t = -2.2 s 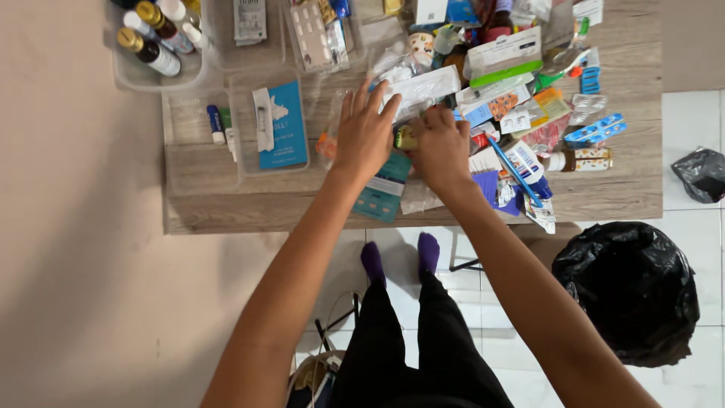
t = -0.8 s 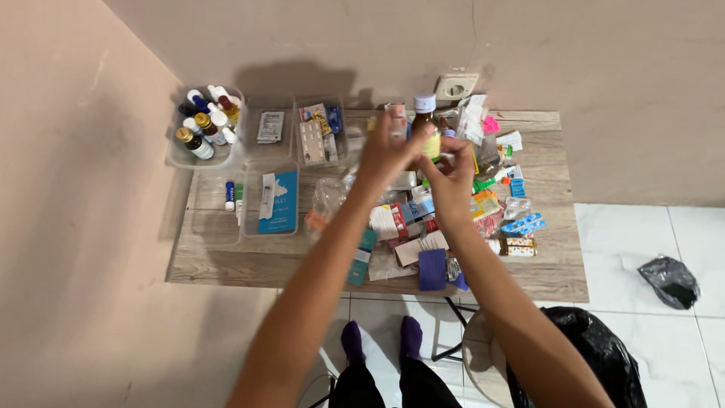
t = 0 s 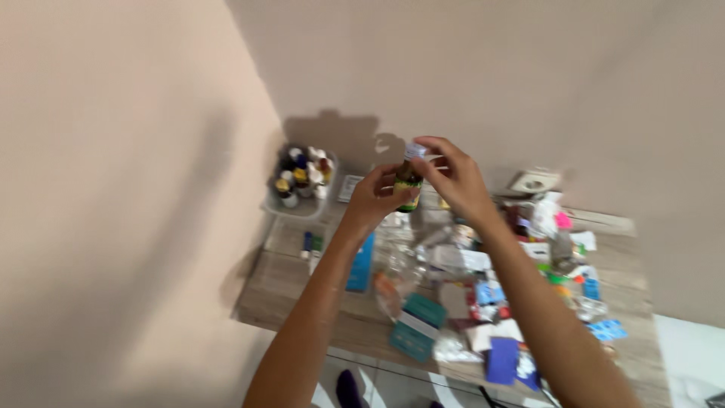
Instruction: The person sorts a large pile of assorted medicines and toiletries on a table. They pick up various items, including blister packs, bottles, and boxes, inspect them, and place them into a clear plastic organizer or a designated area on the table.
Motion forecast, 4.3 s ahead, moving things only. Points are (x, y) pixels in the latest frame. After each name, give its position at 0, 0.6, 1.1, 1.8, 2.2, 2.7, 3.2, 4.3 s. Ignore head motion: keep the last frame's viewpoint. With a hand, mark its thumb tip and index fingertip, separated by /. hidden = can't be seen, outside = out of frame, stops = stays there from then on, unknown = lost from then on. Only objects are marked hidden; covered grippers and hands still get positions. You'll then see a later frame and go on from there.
brown bottle with yellow label and pale lavender cap: (409, 181) (309, 171) (306, 189) (302, 188) (303, 195) stops
clear zip bag with white label: (458, 300) (458, 300) (458, 300) (458, 300) (458, 300) (458, 300) (458, 301) (518, 203)
red foil medicine strip: (472, 303) (472, 303) (472, 303) (472, 303) (472, 303) (472, 303) (468, 300) (511, 179)
left hand: (414, 191)/(404, 168) (320, 185)/(308, 169) (310, 200)/(298, 189) (302, 197)/(296, 192) (339, 206)/(333, 185) (447, 281)/(449, 261) (462, 289)/(468, 267) (482, 193)/(489, 192)
right hand: (418, 163)/(418, 145) (309, 165)/(310, 155) (303, 192)/(302, 180) (305, 190)/(300, 174) (377, 210)/(379, 195) (477, 283)/(482, 272) (475, 288)/(479, 282) (548, 237)/(542, 232)

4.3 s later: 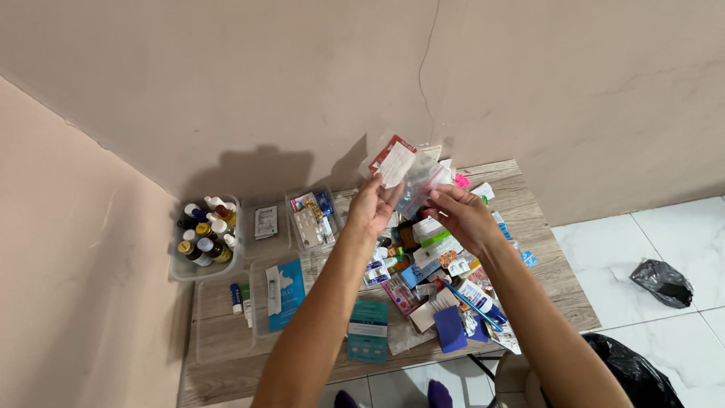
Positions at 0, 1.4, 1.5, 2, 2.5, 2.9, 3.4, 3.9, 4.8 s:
clear zip bag with white label: (408, 173) (423, 226) (423, 221) (419, 220) (411, 201) (408, 185) (431, 174) (396, 171) (374, 267)
red foil medicine strip: (392, 155) hidden hidden hidden hidden hidden (407, 170) (436, 181) (414, 172)
left hand: (378, 175)/(384, 171) (422, 212)/(423, 213) (423, 215)/(420, 215) (415, 212)/(418, 215) (411, 187)/(408, 200) (404, 187)/(395, 177) (389, 170)/(392, 162) (361, 172)/(352, 162) (375, 192)/(390, 194)
right hand: (437, 195)/(431, 192) (425, 224)/(426, 226) (422, 223)/(425, 225) (419, 221)/(421, 221) (412, 197)/(420, 191) (418, 200)/(409, 190) (434, 187)/(438, 196) (457, 178)/(456, 184) (439, 174)/(437, 163)

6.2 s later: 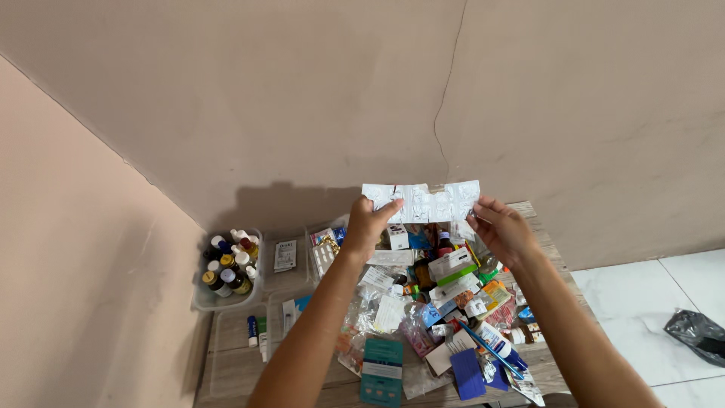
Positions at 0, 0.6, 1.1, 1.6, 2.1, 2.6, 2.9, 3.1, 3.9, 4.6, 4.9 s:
long white foil medicine strip: (421, 203) (437, 227) (430, 221) (430, 215) (474, 208) (510, 215) (532, 229) (524, 229) (513, 214) stops
green bottle with white pointed nozzle: (492, 273) (492, 273) (492, 273) (492, 273) (492, 273) (492, 273) (492, 273) (492, 273) (505, 264) (502, 208) (462, 194)
left hand: (401, 201)/(394, 210) (413, 211)/(410, 203) (415, 218)/(416, 213) (388, 196)/(393, 199) (390, 260)/(384, 245) (499, 221)/(475, 207) (515, 209)/(502, 200) (511, 222)/(493, 203) (496, 271)/(489, 268) (501, 223)/(490, 207) (452, 215)/(453, 210)
right hand: (478, 205)/(476, 201) (482, 199)/(470, 185) (433, 231)/(430, 233) (449, 237)/(441, 230) (493, 233)/(489, 215) (524, 242)/(517, 234) (548, 246)/(550, 233) (541, 249)/(545, 240) (504, 274)/(507, 283) (499, 215)/(497, 209) (467, 192)/(456, 196)

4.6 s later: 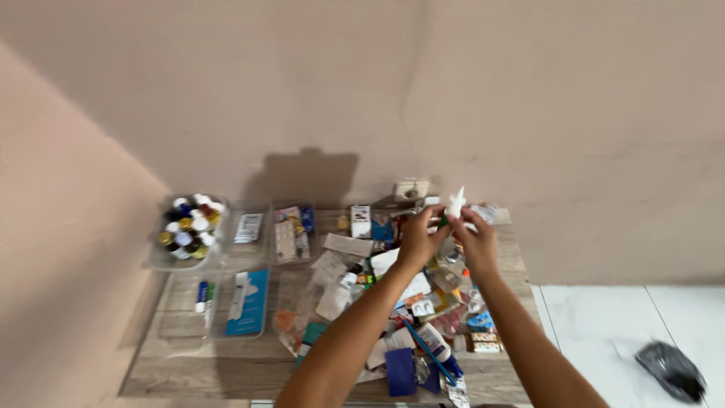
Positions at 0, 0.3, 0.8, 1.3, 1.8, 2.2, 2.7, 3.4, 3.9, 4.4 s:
green bottle with white pointed nozzle: (451, 211) (404, 188) (331, 193) (225, 190) (200, 246) (203, 231) (205, 235) (216, 236) (213, 246) (213, 246)
left hand: (451, 227)/(445, 208) (393, 209)/(401, 204) (323, 211)/(335, 207) (223, 214)/(221, 200) (206, 264)/(200, 255) (199, 241)/(194, 235) (206, 245)/(204, 236) (213, 252)/(211, 249) (207, 253)/(204, 232) (343, 258)/(347, 238)
right hand: (452, 219)/(453, 212) (412, 187)/(404, 190) (343, 194)/(335, 188) (226, 201)/(226, 189) (199, 257)/(199, 246) (206, 239)/(210, 226) (210, 243)/(211, 228) (212, 242)/(219, 231) (271, 259)/(270, 243) (386, 270)/(385, 261)

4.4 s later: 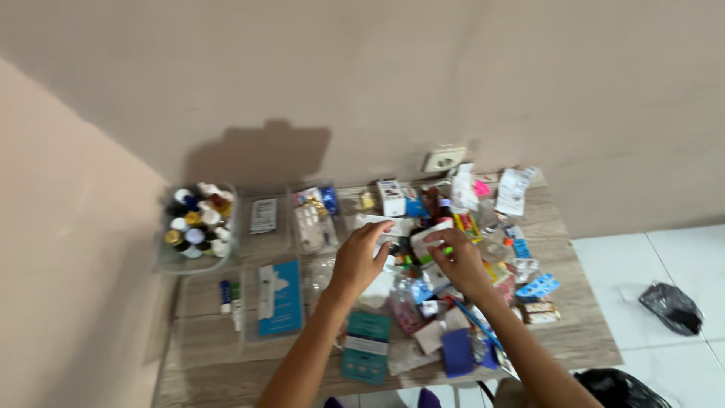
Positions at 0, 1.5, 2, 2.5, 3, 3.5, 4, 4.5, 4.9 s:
brown bottle with white label and white cap: (389, 251) (389, 251) (395, 242) (394, 249) (437, 202) (472, 162) (456, 150) (336, 182) (228, 202)
left hand: (389, 243)/(391, 221) (375, 256)/(373, 236) (386, 255)/(381, 242) (379, 262)/(382, 248) (412, 194)/(415, 188) (462, 176)/(459, 175) (445, 159)/(450, 165) (315, 192)/(334, 193) (229, 221)/(233, 204)
right hand: (432, 249)/(429, 239) (409, 238)/(389, 232) (417, 233)/(395, 218) (408, 248)/(392, 250) (450, 197)/(441, 183) (494, 134)/(471, 125) (483, 109)/(457, 113) (353, 143)/(335, 144) (232, 180)/(224, 170)

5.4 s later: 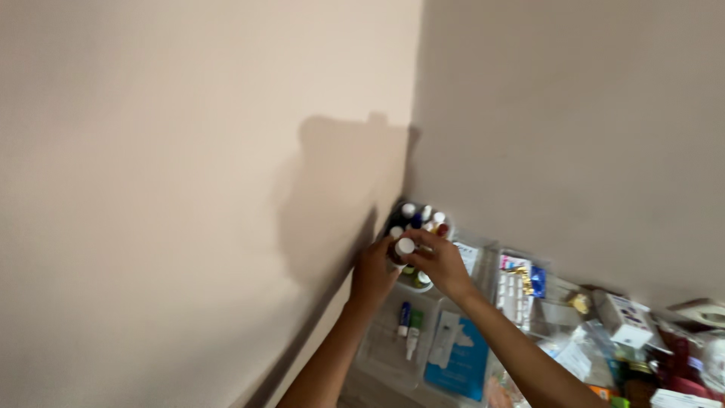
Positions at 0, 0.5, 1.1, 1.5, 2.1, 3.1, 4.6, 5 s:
brown bottle with white label and white cap: (401, 250) (393, 252) (388, 261) (391, 271) stops
brown bottle with purple label and gold cap: hidden hidden hidden hidden hidden (587, 370) outside (598, 306)
left hand: (400, 263)/(396, 239) (398, 268)/(386, 249) (396, 265)/(384, 244) (489, 279)/(499, 248) (633, 378)/(640, 358) (607, 388)/(584, 372) outside/(701, 368) (594, 334)/(574, 288)
right hand: (408, 255)/(406, 235) (394, 258)/(395, 239) (406, 277)/(402, 253) (559, 308)/(568, 281) outside outside outside (636, 313)/(622, 279)

